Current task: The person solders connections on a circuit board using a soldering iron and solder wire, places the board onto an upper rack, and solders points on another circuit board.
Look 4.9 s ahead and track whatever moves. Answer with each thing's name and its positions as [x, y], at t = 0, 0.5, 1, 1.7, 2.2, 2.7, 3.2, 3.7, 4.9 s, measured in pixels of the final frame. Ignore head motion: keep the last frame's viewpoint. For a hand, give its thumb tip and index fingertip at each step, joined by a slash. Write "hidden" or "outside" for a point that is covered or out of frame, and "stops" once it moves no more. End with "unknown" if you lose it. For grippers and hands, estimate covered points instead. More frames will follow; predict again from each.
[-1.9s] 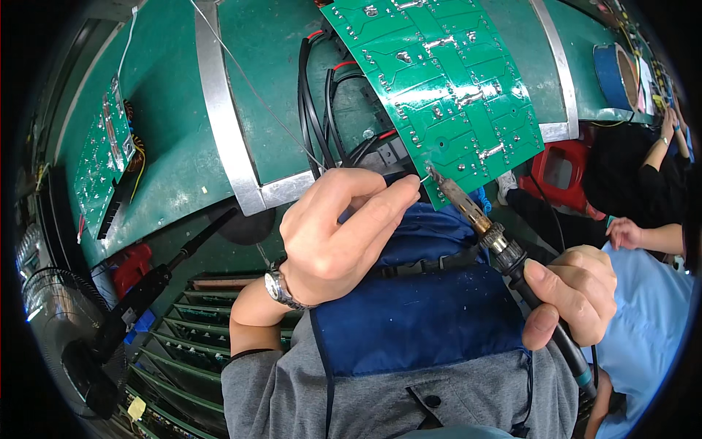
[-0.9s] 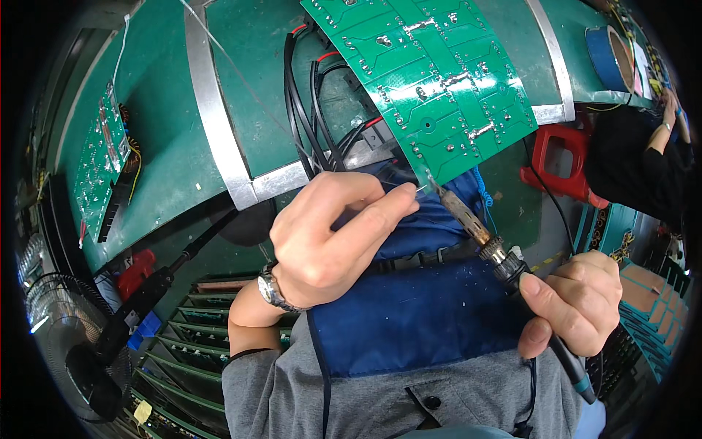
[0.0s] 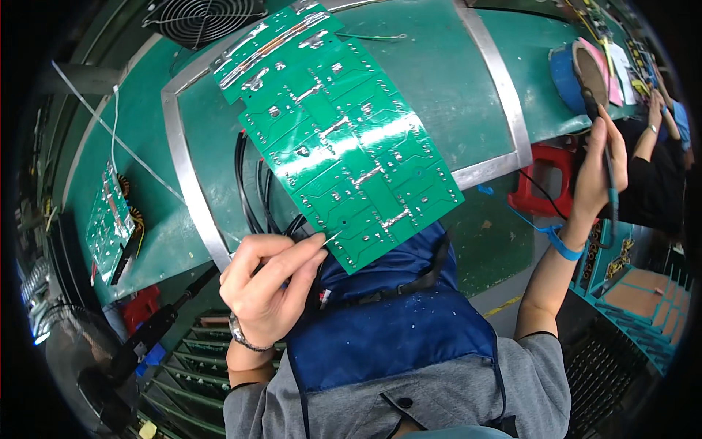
soldering iron: [600, 126] [606, 119] [597, 131] [566, 141] [548, 128] [534, 124] [523, 134] [507, 146] [482, 165]
solder wire: [225, 233] [217, 218] [214, 229] [223, 229] [212, 216] [184, 196] [137, 184] [142, 148] [135, 162]
left hand: [319, 253]/[318, 235] [315, 236]/[311, 218] [306, 242]/[301, 228] [314, 242]/[310, 228] [311, 237]/[305, 220] [274, 214]/[265, 196] [202, 172]/[196, 161] [232, 134]/[238, 94] [289, 32]/[283, 29]
right hand: [601, 123]/[603, 110] [613, 127]/[611, 117] [627, 159]/[607, 128] [603, 161]/[575, 129] [593, 150]/[564, 122] [582, 146]/[551, 117] [561, 202]/[532, 144] [537, 198]/[511, 163] [440, 204]/[471, 173]

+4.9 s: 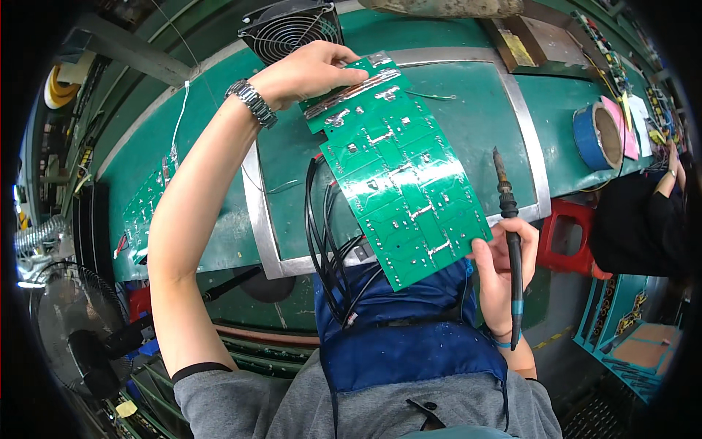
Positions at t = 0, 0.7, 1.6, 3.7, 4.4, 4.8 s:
soldering iron: [510, 214] [556, 158] [545, 201] [606, 189] [580, 163] [581, 178]
green circuit board with long black cables: [395, 173] [383, 172] [379, 214] [436, 154] [418, 154] [460, 182]
left hand: [368, 80]/[359, 74] [276, 169]/[234, 144] [294, 234]/[252, 208] [591, 227]/[594, 210] [534, 230]/[554, 206] [467, 147]/[450, 137]
right hand: [473, 245]/[501, 220] [511, 182]/[544, 176] [513, 252]/[542, 223] [607, 211]/[604, 188] [574, 180]/[580, 168] [571, 210]/[581, 193]

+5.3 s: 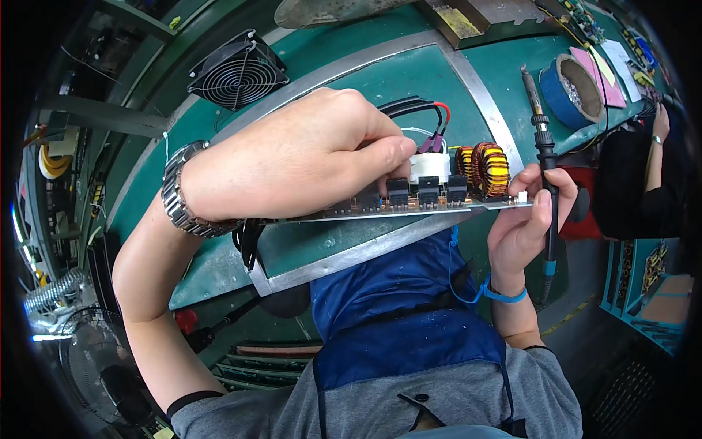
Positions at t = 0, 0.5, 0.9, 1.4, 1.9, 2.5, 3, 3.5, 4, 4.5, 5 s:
soldering iron: [545, 150] [545, 153] [545, 150] [546, 145] [547, 140] [547, 138] [550, 128] [549, 124] [553, 132] [573, 173] [430, 134]
green circuit board with long black cables: [397, 198] [391, 191] [391, 185] [389, 180] [379, 178] [385, 175] [381, 165] [375, 168] [375, 181] [358, 201] [350, 215]
left hand: [414, 154]/[383, 173] [452, 145]/[427, 181] [447, 127]/[430, 165] [369, 167]/[366, 164] [337, 172]/[339, 175] [322, 171]/[326, 174] [276, 143]/[316, 148] [294, 166]/[295, 171] [297, 187]/[298, 194] [298, 207]/[294, 211] [294, 222]/[293, 218]
right hand: [542, 197]/[549, 170] [542, 190]/[546, 165] [542, 183]/[548, 161] [548, 179]/[552, 157] [548, 179]/[553, 158] [553, 175]/[556, 154] [554, 155]/[559, 141] [556, 159]/[561, 144] [557, 176]/[561, 159] [472, 236]/[557, 174] [371, 237]/[408, 159]

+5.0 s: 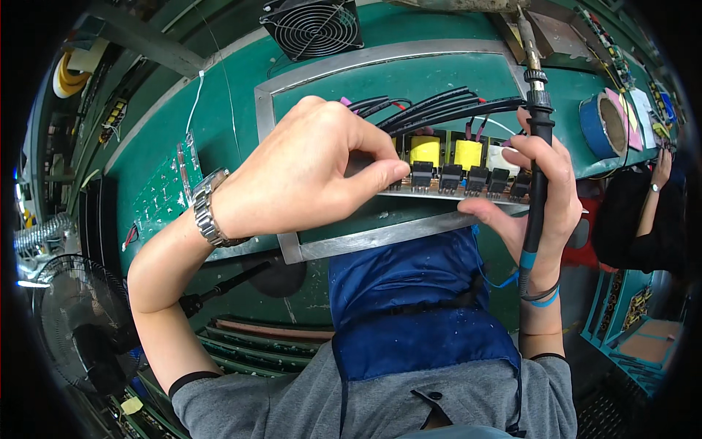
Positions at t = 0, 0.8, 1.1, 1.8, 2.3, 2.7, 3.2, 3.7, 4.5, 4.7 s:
soldering iron: [540, 121] [537, 130] [539, 125] [538, 109] [530, 94] [534, 110] [539, 118] [593, 142] [601, 181] [602, 187]
green circuit board with long black cables: [455, 173] [458, 191] [460, 186] [458, 166] [455, 153] [459, 166] [462, 175] [459, 173] [468, 189] [471, 197]
left hand: [394, 169]/[382, 168] [403, 190]/[381, 190] [408, 190]/[385, 189] [388, 113]/[403, 153] [346, 53]/[416, 112] [429, 138]/[436, 143] [417, 79]/[434, 137] [437, 123]/[454, 151] [496, 132]/[474, 168] [516, 158]/[479, 177]
right hand: [460, 202]/[521, 135] [461, 223]/[520, 149] [463, 222]/[524, 143] [470, 189]/[521, 122] [469, 166]/[512, 103] [472, 185]/[516, 122] [474, 195]/[520, 135] [518, 199]/[578, 152] [561, 203]/[588, 192] [560, 213]/[588, 203]

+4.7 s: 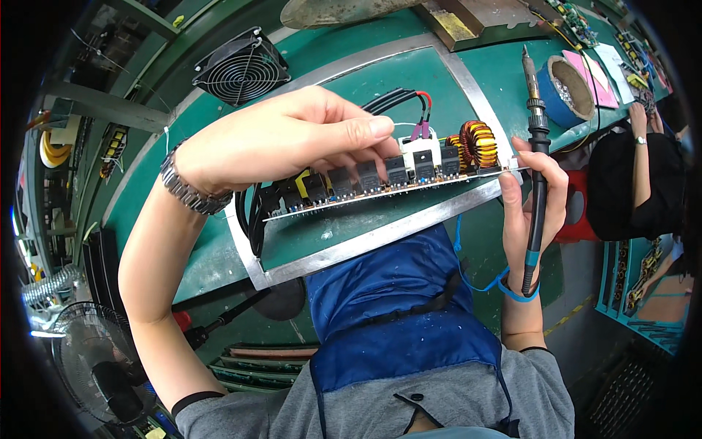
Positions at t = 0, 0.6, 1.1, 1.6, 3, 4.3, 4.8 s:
soldering iron: [539, 134] [540, 162] [538, 163] [536, 151] [562, 149] [468, 143] [471, 130]
green circuit board with long black cables: [389, 173] [420, 198] [400, 202] [392, 188] [355, 208] [238, 13] [238, 13]
left hand: [395, 123]/[393, 154] [440, 187]/[419, 191] [440, 183]/[418, 190] [440, 168]/[409, 178] [325, 213]/[336, 183] outside [141, 174]/[128, 131]
right hand: [500, 172]/[527, 154] [489, 205]/[523, 184] [486, 205]/[522, 181] [485, 190]/[521, 169] [531, 195]/[548, 160] [458, 175]/[463, 161] [469, 162]/[466, 149]

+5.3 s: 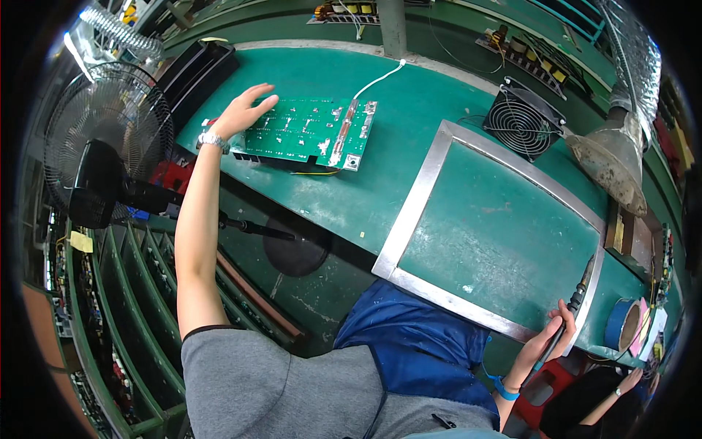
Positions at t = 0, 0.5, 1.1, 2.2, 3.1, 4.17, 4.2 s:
soldering iron: [575, 303] [575, 307] [530, 266] [566, 272] [567, 296] [561, 291] [561, 291]
green circuit board with white lead and red wires: [302, 132] [298, 146] [327, 198] [499, 252] [517, 269] [513, 255] [514, 254]
circuit board with yellow transformers: [346, 13] [346, 13] [346, 13] [346, 13] [393, 16] [321, 16] [319, 16]
left hand: [274, 101]/[268, 88] [270, 124]/[251, 129] [293, 183]/[287, 203] [467, 197]/[474, 193] [339, 24]/[340, 17] [297, 20]/[303, 16] [291, 21]/[296, 18]
right hand: [559, 320]/[564, 310] [561, 319]/[567, 309] [507, 289]/[516, 274] [534, 283]/[557, 271] [530, 317]/[558, 305] [525, 308]/[552, 298] [525, 307]/[552, 297]

